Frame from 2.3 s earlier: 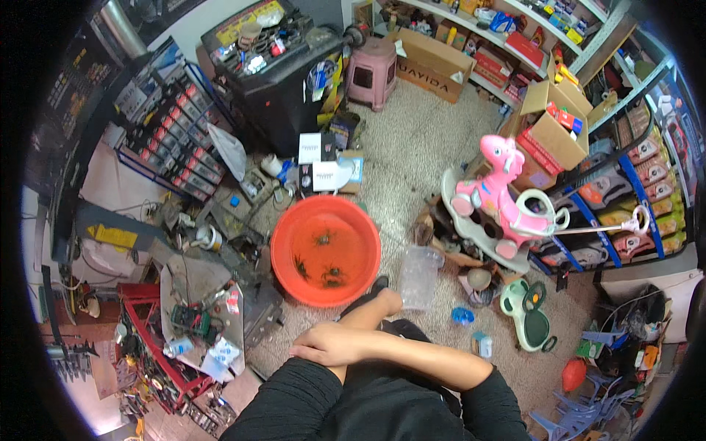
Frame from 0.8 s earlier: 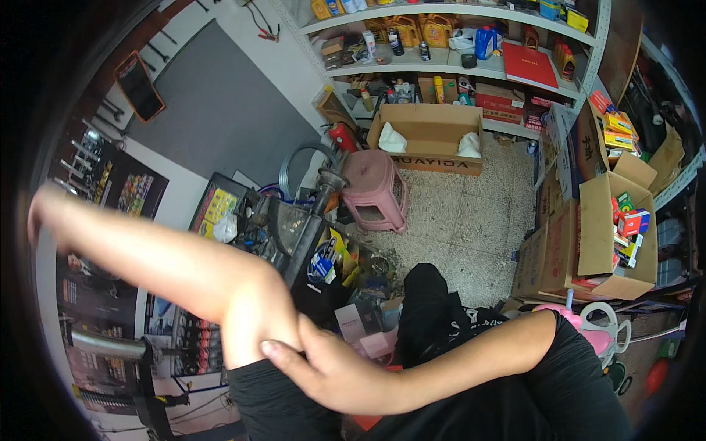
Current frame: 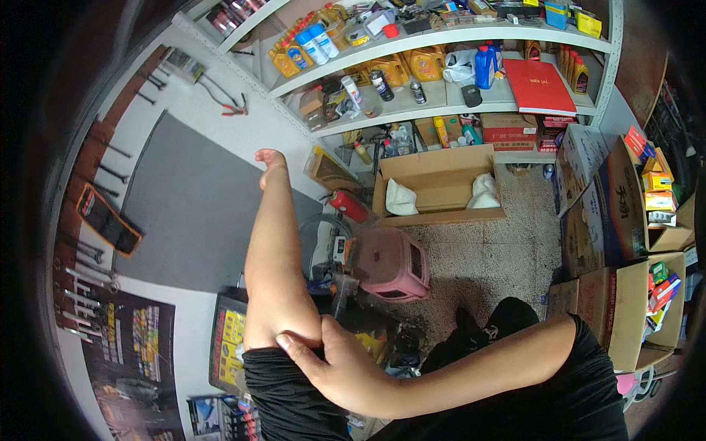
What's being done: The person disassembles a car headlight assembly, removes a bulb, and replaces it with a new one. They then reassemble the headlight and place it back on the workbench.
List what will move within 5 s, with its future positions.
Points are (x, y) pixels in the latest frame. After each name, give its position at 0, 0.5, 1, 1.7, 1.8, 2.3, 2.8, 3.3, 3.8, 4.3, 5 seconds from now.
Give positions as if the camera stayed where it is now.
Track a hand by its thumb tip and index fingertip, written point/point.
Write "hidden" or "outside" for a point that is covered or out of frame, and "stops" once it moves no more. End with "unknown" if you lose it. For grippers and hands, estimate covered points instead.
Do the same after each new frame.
left hand: (260, 188)/(258, 165) (352, 145)/(362, 147) (438, 246)/(436, 250) (435, 216)/(436, 216) (436, 211)/(437, 212) (451, 191)/(450, 194) (463, 201)/(464, 205) (478, 221)/(478, 227) (472, 216)/(474, 220) (466, 213)/(467, 216) (425, 171)/(434, 170)
right hand: (278, 337)/(306, 338) (406, 199)/(396, 226) (472, 137)/(463, 149) (482, 66)/(480, 73) (482, 61)/(481, 68) (495, 17)/(492, 20) (456, 0)/outside (426, 16)/(418, 15) outside outside (515, 13)/(507, 4)

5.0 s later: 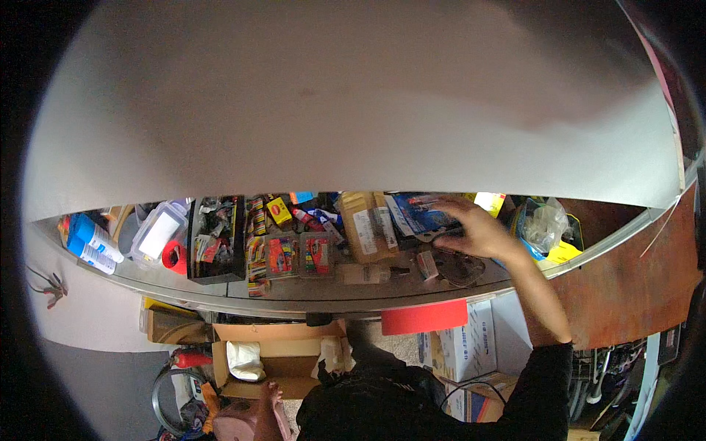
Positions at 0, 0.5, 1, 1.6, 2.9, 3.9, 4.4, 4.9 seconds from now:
left hand: (263, 376)/(273, 378) (277, 376)/(283, 380) (282, 386)/(286, 389) (281, 379)/(284, 380) (297, 403)/(298, 403) (321, 429)/(321, 428) (312, 438)/(312, 437) (291, 437)/(291, 437)
right hand: (440, 239)/(434, 206) (457, 187)/(458, 168) (464, 210)/(467, 182) (502, 182)/(506, 161) (335, 210)/(332, 202) (309, 362)/(298, 351) (326, 418)/(316, 406) (333, 419)/(322, 402)

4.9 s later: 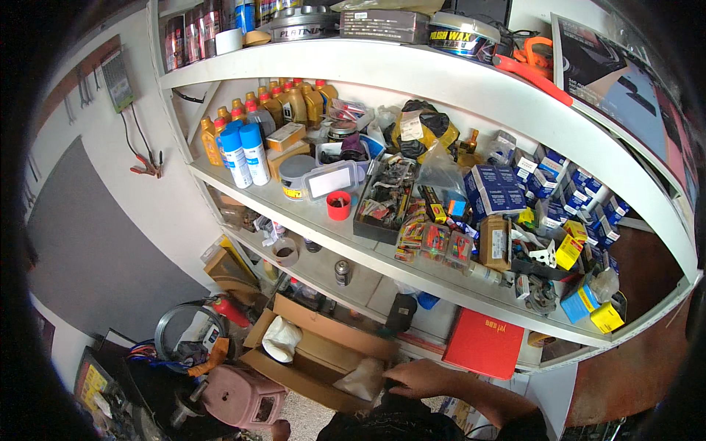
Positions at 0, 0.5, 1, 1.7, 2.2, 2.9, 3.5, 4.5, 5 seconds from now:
left hand: (285, 420)/(285, 421) (320, 431)/(318, 430) outside outside outside outside outside unknown
right hand: (392, 393)/(386, 378) (412, 387)/(407, 380) (409, 400)/(406, 391) outside outside outside unknown

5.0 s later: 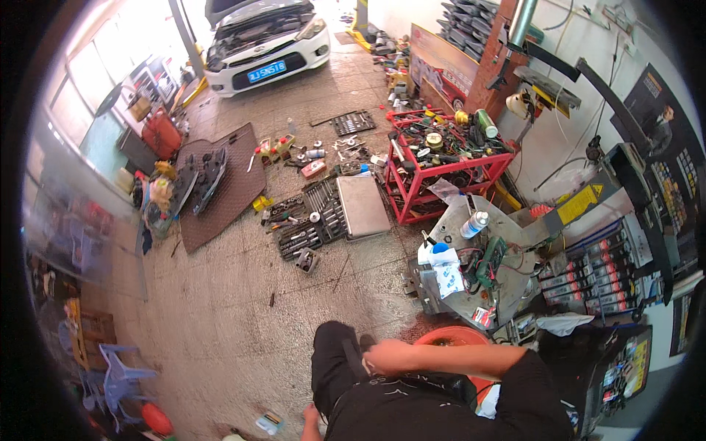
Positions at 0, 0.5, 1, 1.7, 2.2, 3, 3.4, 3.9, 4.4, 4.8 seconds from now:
left hand: (317, 404)/(315, 403) (282, 295)/(282, 297) (336, 221)/(334, 221) (395, 209)/(397, 210) (423, 199)/(425, 198) (421, 191)/(423, 191) (420, 190)/(420, 191) (430, 186)/(423, 187) (428, 189)/(421, 190) (426, 185)/(416, 185)
right hand: (374, 370)/(375, 362) (373, 291)/(375, 288) (390, 259)/(394, 256) (425, 236)/(431, 234) (431, 200)/(437, 201) (429, 181)/(435, 185) (432, 179)/(438, 183) (431, 179)/(437, 184) (428, 177)/(435, 183) (428, 174)/(434, 178)

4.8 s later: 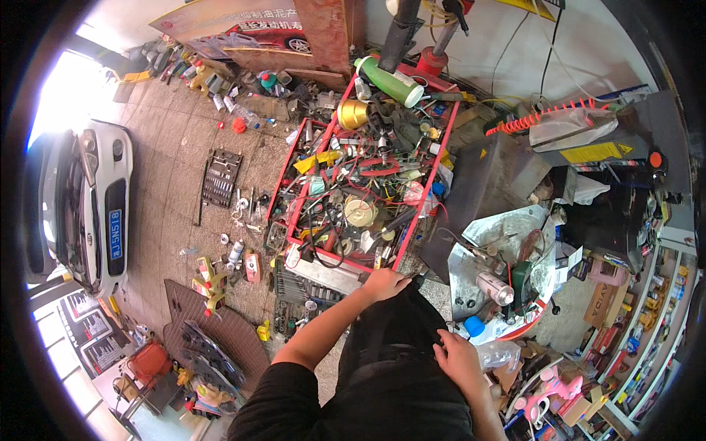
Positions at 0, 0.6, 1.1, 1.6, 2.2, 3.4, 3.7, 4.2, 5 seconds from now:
left hand: (409, 282)/(397, 285) (410, 288)/(398, 290) (412, 287)/(401, 288) (416, 285)/(405, 287) (419, 286)/(404, 288) (419, 287)/(407, 289) (418, 289)/(406, 290) (413, 286)/(401, 288) (407, 218)/(400, 214)

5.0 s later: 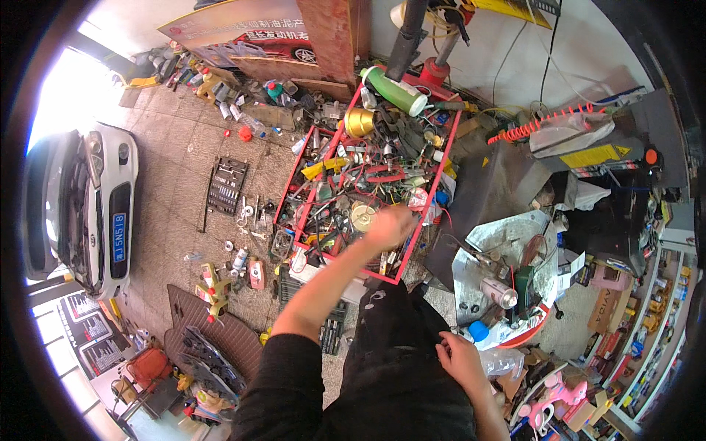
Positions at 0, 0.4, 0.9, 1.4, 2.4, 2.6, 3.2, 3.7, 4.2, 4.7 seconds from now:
gold metal funnel: (360, 122) (359, 121) (354, 145) (346, 204) (342, 212) stops
dark dirty rag: (396, 128) (396, 128) (402, 154) (390, 210) (384, 216) stops
left hand: (413, 224)/(405, 220) (375, 147)/(385, 131) (381, 169)/(376, 168) (376, 237)/(375, 233) (340, 147)/(342, 136) (341, 145)/(342, 136) (340, 148)/(335, 145) (343, 144)/(344, 138) (348, 129)/(341, 129) (342, 128)/(337, 126)

